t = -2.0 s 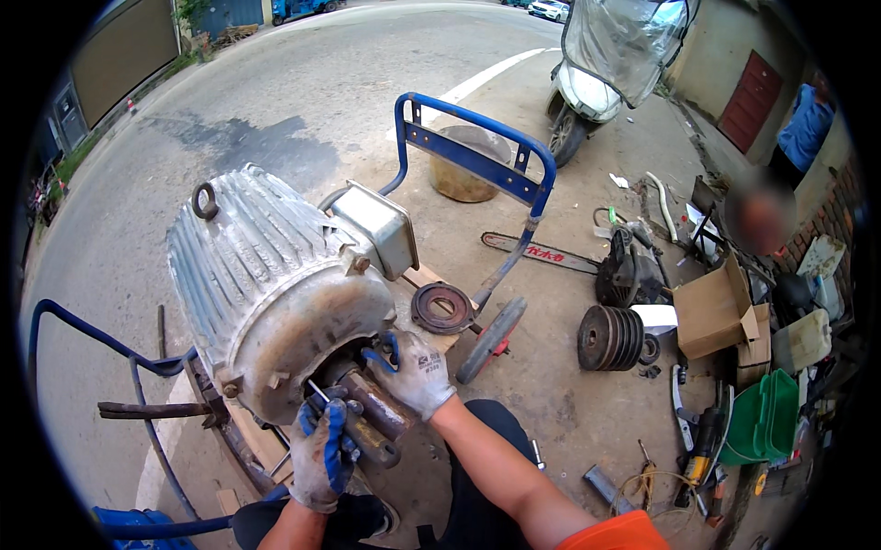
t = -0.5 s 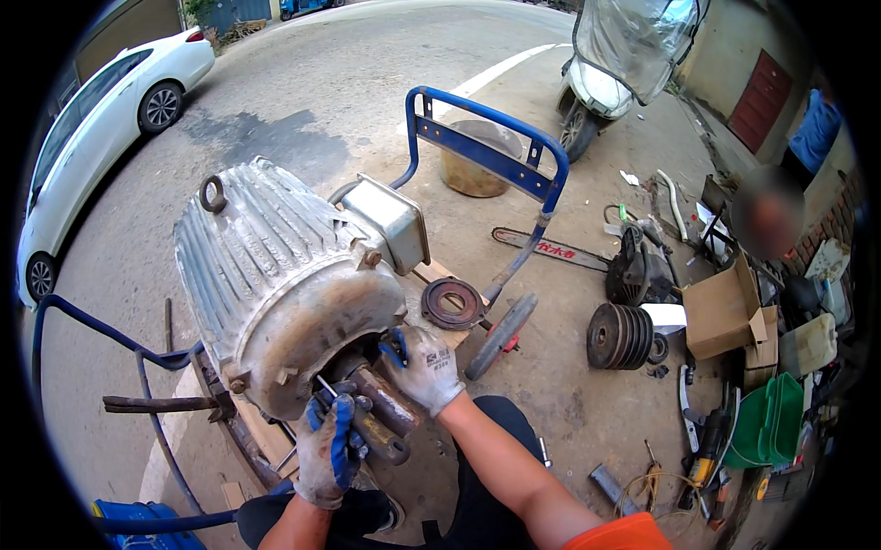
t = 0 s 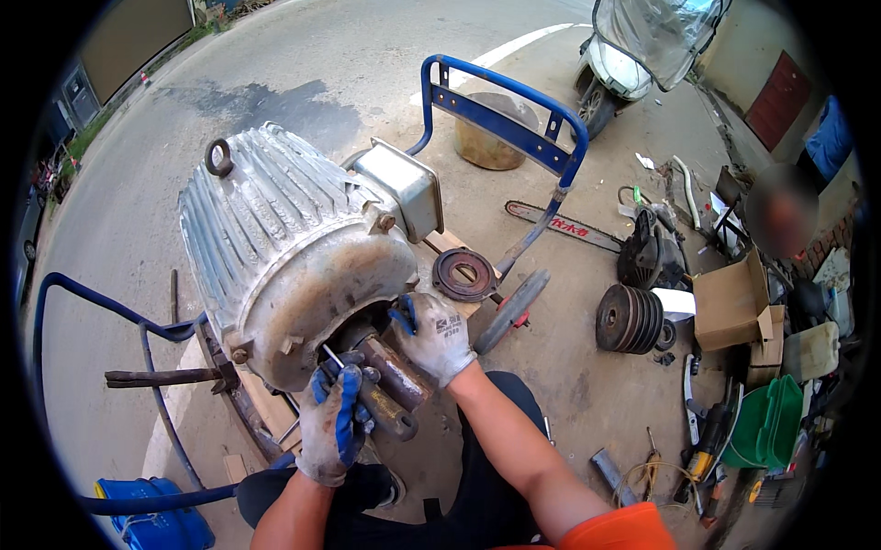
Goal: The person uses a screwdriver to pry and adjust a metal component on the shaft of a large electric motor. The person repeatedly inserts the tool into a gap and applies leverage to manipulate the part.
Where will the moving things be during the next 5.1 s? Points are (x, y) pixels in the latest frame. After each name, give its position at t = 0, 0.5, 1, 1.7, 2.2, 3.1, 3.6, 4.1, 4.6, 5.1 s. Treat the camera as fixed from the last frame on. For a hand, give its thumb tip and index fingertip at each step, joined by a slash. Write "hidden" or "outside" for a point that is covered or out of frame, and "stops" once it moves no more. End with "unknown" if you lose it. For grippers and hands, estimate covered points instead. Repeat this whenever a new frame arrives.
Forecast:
screwdriver with a worn grey-yellow handle: (377, 401) (373, 402) (373, 400) (378, 401) (381, 397) (385, 393) (381, 396) (387, 391) stops
left hand: (350, 367)/(359, 363) (346, 370)/(357, 363) (346, 368)/(356, 364) (352, 369)/(360, 360) (358, 366)/(364, 355) (358, 363)/(367, 353) (363, 365)/(367, 354) (368, 363)/(372, 354) (373, 365)/(372, 355) (375, 364)/(375, 359)
right hand: (396, 316)/(406, 300) (395, 317)/(406, 302) (394, 319)/(406, 305) (399, 312)/(410, 305) (408, 313)/(418, 304) (411, 307)/(417, 294) (413, 306)/(420, 299) (417, 310)/(421, 296) (417, 300)/(422, 300) (416, 297)/(419, 292)

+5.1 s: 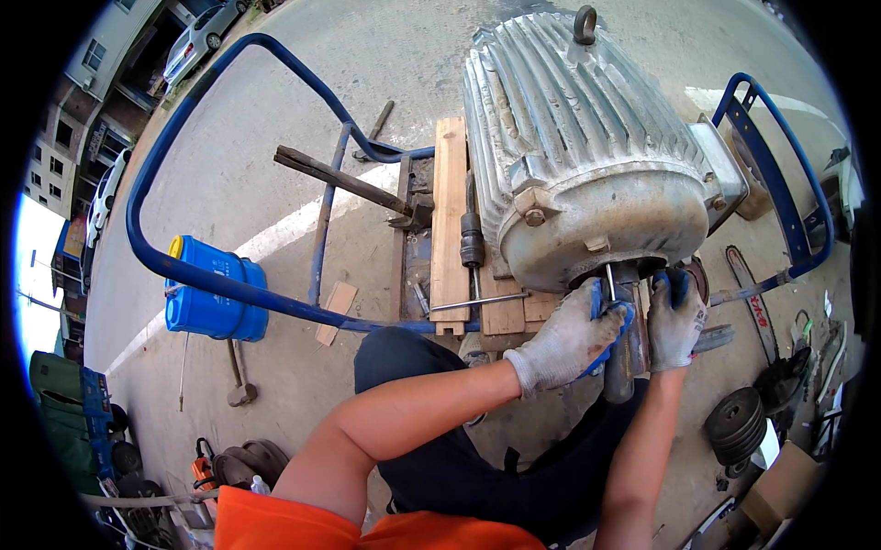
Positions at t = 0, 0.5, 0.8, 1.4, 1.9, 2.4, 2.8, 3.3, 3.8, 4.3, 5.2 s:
left hand: (629, 313)/(620, 306) (632, 312)/(620, 308) (638, 310)/(629, 301) (638, 311)/(626, 299) (637, 310)/(629, 298) (637, 308)/(631, 297) stops

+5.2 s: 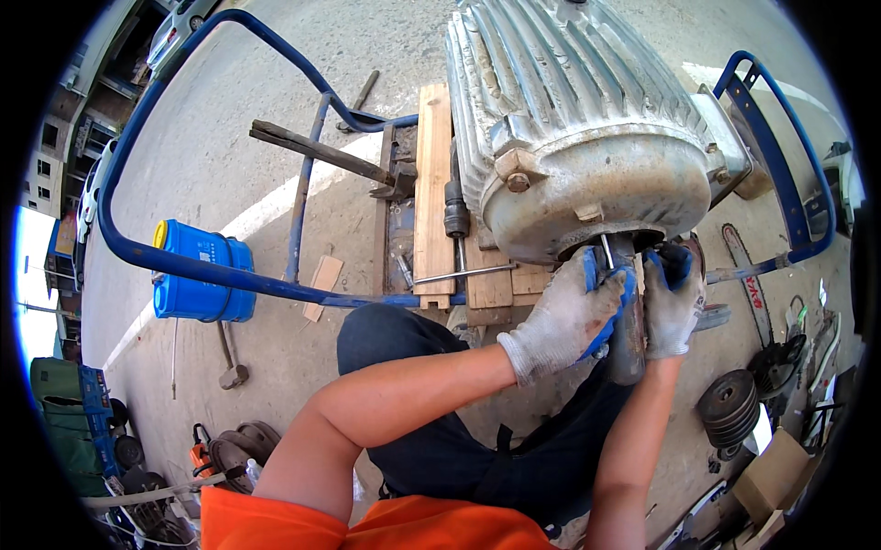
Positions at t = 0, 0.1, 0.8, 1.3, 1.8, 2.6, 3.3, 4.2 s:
screwdriver with a worn grey-yellow handle: (624, 324) (625, 325) (615, 325) (607, 307) (607, 307) (607, 307) (607, 307) hidden
bunch of long dark bolts: hidden hidden hidden (644, 265) (650, 373) (620, 454) stops
left hand: (635, 280)/(629, 264) (626, 274)/(622, 264) (607, 272)/(611, 270) (518, 252)/(560, 257) (703, 352)/(718, 396) (724, 391)/(704, 390) outside outside
right hand: (662, 258)/(667, 252) (660, 253)/(665, 250) (643, 252)/(653, 255) (665, 313)/(668, 311) (681, 435)/(701, 427) (629, 478)/(621, 478) (643, 549)/(611, 547) outside

